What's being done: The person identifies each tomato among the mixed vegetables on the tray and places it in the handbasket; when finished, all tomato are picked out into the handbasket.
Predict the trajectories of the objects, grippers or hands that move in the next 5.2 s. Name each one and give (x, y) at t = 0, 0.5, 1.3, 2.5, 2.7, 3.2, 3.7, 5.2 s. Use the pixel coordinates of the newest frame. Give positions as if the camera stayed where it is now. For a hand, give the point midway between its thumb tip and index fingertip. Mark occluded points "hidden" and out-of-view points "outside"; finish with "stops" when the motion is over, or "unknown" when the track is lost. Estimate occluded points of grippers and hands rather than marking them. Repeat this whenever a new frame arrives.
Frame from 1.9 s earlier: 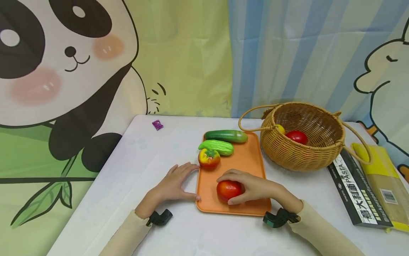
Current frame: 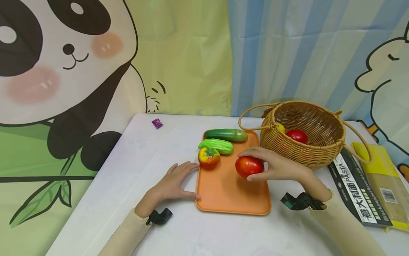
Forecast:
red tomato: (249, 166) (259, 159) (274, 148) (296, 133) (299, 131) (301, 127) (299, 126) (291, 127)
right hand: (243, 169) (252, 161) (267, 151) (292, 134) (294, 131) (297, 126) (296, 124) (290, 123)

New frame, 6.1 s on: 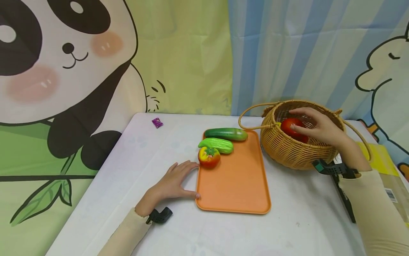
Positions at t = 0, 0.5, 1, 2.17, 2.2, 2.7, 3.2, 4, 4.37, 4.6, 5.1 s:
right hand: (291, 121) (288, 123) (283, 131) (269, 140) (268, 141) (256, 145) (239, 151) (220, 157) (213, 156) (209, 158) (209, 165)

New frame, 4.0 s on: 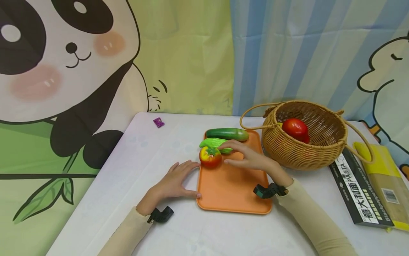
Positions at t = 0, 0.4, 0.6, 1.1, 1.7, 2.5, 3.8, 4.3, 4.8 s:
red and yellow tomato: (210, 156) (210, 156) (210, 156) (210, 161) (212, 168) (219, 167) (230, 175) (235, 173) (240, 171)
right hand: (221, 157) (214, 156) (211, 158) (211, 164) (209, 168) (215, 168) (223, 178) (228, 176) (233, 174)

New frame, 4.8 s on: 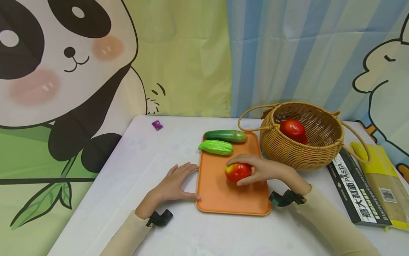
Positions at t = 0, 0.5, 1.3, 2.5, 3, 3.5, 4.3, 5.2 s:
red and yellow tomato: (238, 172) (242, 170) (250, 163) (273, 150) (287, 142) (296, 136) (311, 128) (318, 123)
right hand: (231, 176) (236, 174) (243, 167) (268, 154) (283, 146) (291, 141) (307, 128) (313, 121)

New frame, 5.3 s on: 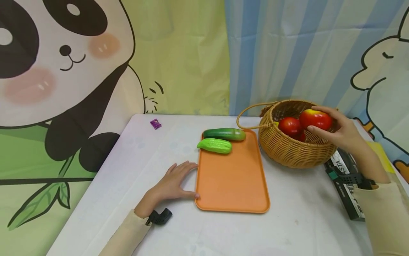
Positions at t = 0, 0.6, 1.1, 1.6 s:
red and yellow tomato: (316, 121) (313, 121) (313, 118) (315, 138)

